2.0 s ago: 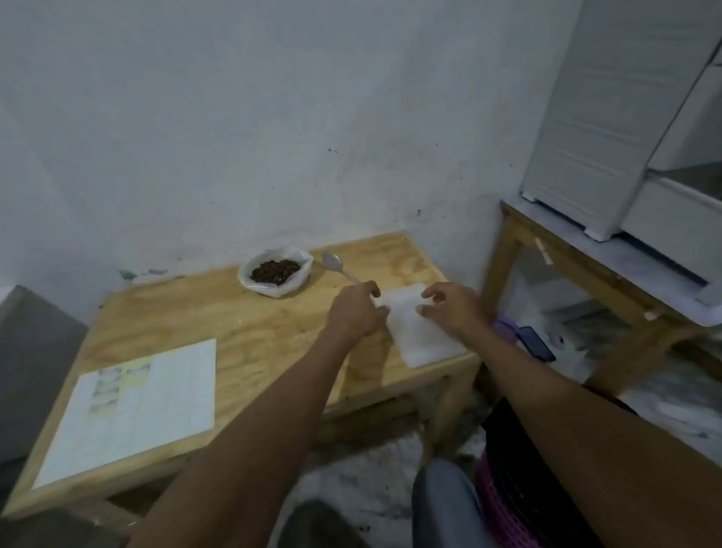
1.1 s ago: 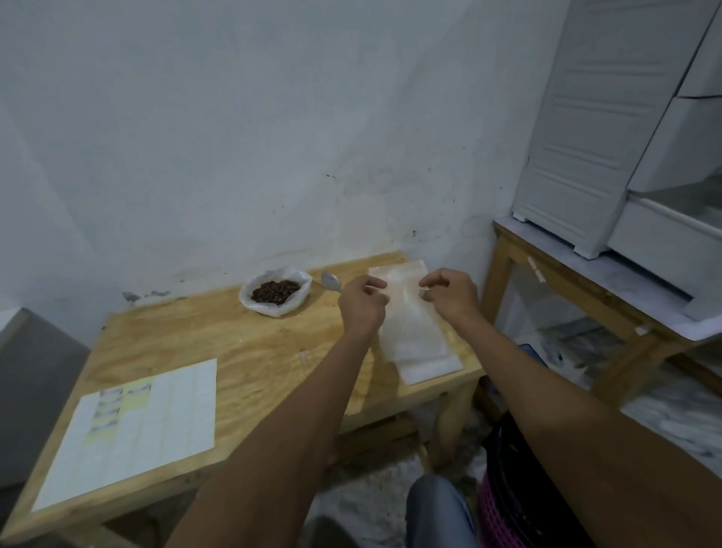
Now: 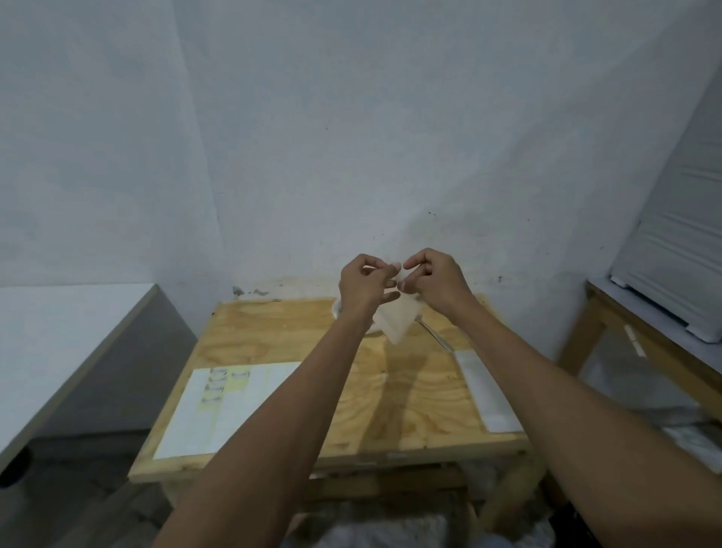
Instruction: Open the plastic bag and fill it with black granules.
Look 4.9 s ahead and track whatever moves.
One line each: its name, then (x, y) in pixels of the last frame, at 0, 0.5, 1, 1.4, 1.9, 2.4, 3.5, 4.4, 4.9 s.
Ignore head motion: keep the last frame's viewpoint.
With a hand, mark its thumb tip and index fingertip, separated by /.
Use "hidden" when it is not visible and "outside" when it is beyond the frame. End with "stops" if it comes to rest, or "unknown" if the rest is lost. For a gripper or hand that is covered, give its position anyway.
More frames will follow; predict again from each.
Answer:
translucent plastic zip bag: (397, 311) (385, 299) (382, 305) (379, 311) (378, 317) (378, 307) (356, 298) (338, 314) (336, 316)
metal spoon: (433, 333) (433, 333) (433, 333) hidden hidden hidden hidden (418, 320) (422, 319)
left hand: (398, 269)/(386, 273) (379, 280)/(375, 269) (376, 282)/(381, 275) (376, 288)/(379, 276) (369, 290)/(378, 277) (366, 286)/(373, 275) (382, 308)/(350, 257) (364, 315)/(332, 279) (361, 320)/(329, 285)
right hand: (404, 289)/(407, 271) (384, 288)/(391, 275) (396, 282)/(395, 273) (384, 286)/(382, 278) (390, 294)/(383, 281) (401, 284)/(387, 270) (379, 276)/(369, 265) (429, 326)/(423, 325) (434, 325)/(425, 326)

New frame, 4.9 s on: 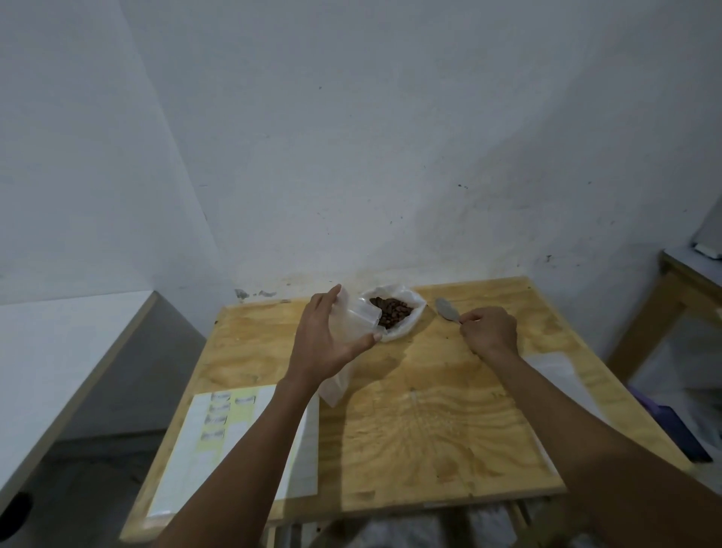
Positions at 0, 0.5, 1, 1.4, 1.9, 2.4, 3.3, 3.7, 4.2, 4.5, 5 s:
metal spoon: (455, 316) (426, 293) (411, 308) (398, 316) (398, 302) (402, 290) (397, 313) (400, 301) (399, 304) (409, 292) (401, 311)
left hand: (380, 333)/(339, 287) (377, 337)/(335, 290) (372, 337)/(333, 290) (385, 340)/(350, 294) (379, 340)/(344, 290) (383, 333)/(346, 284) (383, 334)/(353, 287) (381, 343)/(349, 290) (384, 333)/(349, 282) (382, 333)/(344, 282) (388, 332)/(356, 285)
right hand: (471, 324)/(460, 325) (446, 301)/(438, 298) (430, 309)/(420, 308) (416, 320)/(418, 324) (417, 309)/(427, 304) (425, 293)/(414, 293) (410, 318)/(423, 318) (416, 306)/(426, 313) (415, 301)/(409, 302) (430, 297)/(420, 296) (416, 316)/(406, 320)

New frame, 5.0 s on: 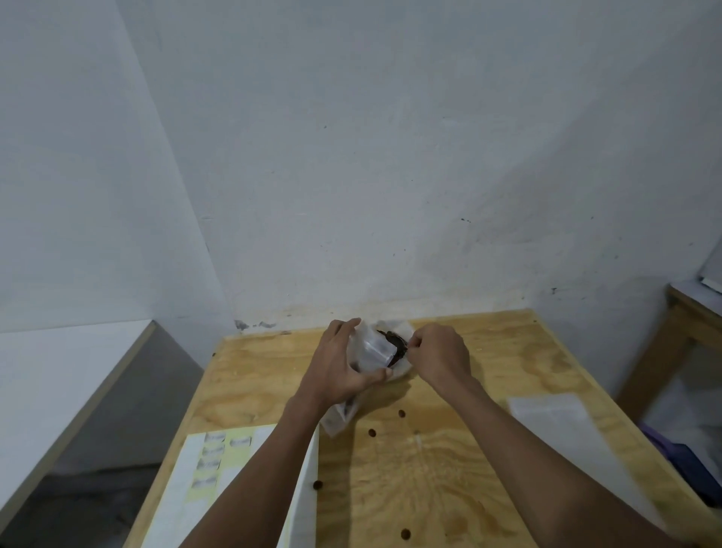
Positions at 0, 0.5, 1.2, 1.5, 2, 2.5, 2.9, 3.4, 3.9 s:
translucent plastic zip bag: (363, 358) (364, 359) (358, 356) (359, 354) (342, 353) (347, 349) (367, 345) stops
metal spoon: (405, 348) (397, 353) (400, 335) (402, 330) (398, 345) (419, 370) stops
left hand: (391, 371)/(358, 319) (390, 369)/(358, 319) (383, 371)/(347, 318) (384, 368)/(348, 315) (372, 353)/(333, 305) (377, 338)/(332, 297) (362, 301)/(337, 274) (364, 287)/(360, 273) (363, 295)/(353, 293)
right hand: (420, 352)/(410, 356) (406, 350)/(412, 363) (416, 337)/(411, 340) (426, 333)/(414, 332) (414, 340)/(405, 347) (372, 311)/(381, 318) (396, 290)/(398, 289) (386, 283)/(389, 282) (377, 292)/(379, 285)

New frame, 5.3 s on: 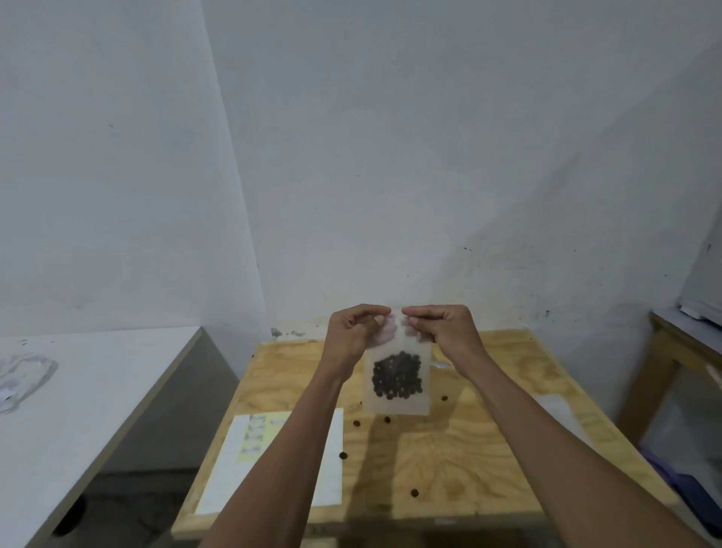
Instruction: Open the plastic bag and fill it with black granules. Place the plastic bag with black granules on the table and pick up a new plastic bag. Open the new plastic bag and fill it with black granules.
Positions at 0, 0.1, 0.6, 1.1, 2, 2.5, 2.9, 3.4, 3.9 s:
translucent plastic zip bag: (397, 365) (402, 374) (425, 446) stops
translucent plastic zip bag: (562, 418) (562, 418) (562, 418) (562, 418) (563, 446) (553, 410) (480, 365) (424, 364) (419, 349)
left hand: (380, 321)/(389, 315) (380, 330)/(388, 325) (401, 411)/(399, 395) (408, 405)/(406, 390) (524, 421)/(517, 413) (516, 384)/(517, 379) (458, 329)/(466, 323) (427, 313)/(408, 317) (413, 320)/(404, 315)
right hand: (410, 322)/(405, 311) (410, 333)/(405, 322) (430, 412)/(421, 396) (432, 407)/(426, 392) (564, 418)/(571, 416) (567, 387)/(577, 386) (500, 317)/(504, 315) (431, 338)/(437, 320) (410, 331)/(419, 312)

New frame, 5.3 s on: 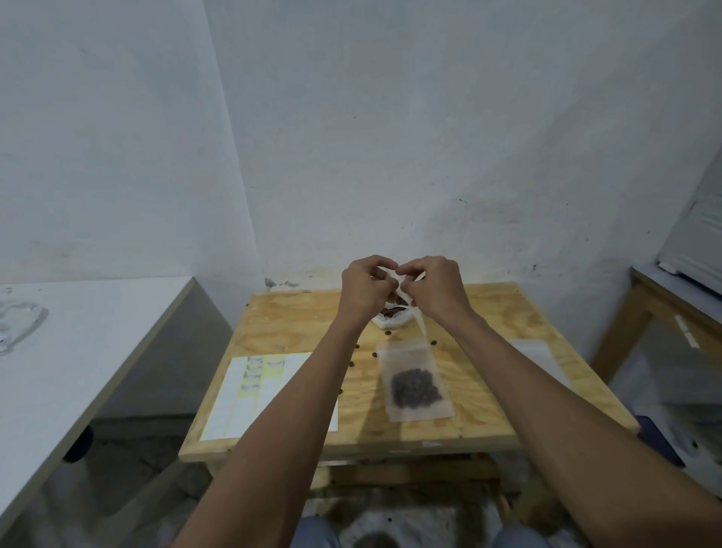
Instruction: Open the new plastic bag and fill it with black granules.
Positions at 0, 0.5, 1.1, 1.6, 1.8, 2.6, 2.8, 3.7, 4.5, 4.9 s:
translucent plastic zip bag: (402, 301) (407, 294) (383, 286) (362, 303) (358, 306) (377, 304) stops
metal spoon: (416, 304) (416, 304) (416, 304) (403, 303) (399, 304) (401, 304) (400, 305) (402, 279) (401, 300) (405, 285)
left hand: (385, 289)/(393, 274) (393, 279)/(398, 268) (413, 296)/(377, 240) (390, 315)/(357, 278) (383, 316)/(350, 282) (401, 304)/(375, 281) (398, 308)/(373, 281) (394, 312)/(358, 284) stops
right hand: (412, 281)/(402, 270) (426, 274)/(411, 261) (416, 273)/(399, 262) (419, 294)/(420, 289) (411, 305)/(417, 301) (407, 302)/(406, 310) (405, 302)/(412, 310) (427, 284)/(415, 290) (409, 300)/(411, 307) (421, 287)/(414, 286)

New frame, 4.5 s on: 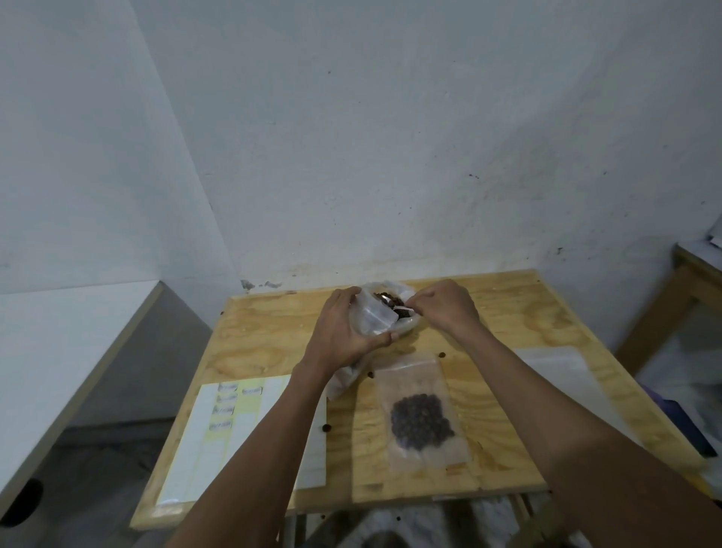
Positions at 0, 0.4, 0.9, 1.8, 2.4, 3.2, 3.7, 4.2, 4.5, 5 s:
translucent plastic zip bag: (368, 321) (365, 318) (370, 323) (368, 322) (355, 319) (371, 319) (384, 321) (374, 324) (375, 326) (378, 334)
metal spoon: (400, 307) (404, 292) (414, 307) (407, 297) (409, 298) (426, 325) stops
left hand: (399, 334)/(359, 289) (394, 332)/(353, 291) (402, 330)/(359, 292) (396, 334)/(356, 294) (386, 326)/(342, 291) (379, 289)/(342, 254) (364, 272)/(362, 267) (365, 276)/(357, 272) (359, 278)/(360, 266) (351, 292)/(362, 271)
right hand: (410, 305)/(413, 312) (424, 291)/(415, 291) (433, 305)/(424, 303) (423, 303)/(427, 310) (437, 295)/(425, 304) (405, 286)/(395, 280) (384, 262)/(381, 256) (374, 271)/(374, 262) (386, 275)/(384, 261) (401, 283)/(390, 270)

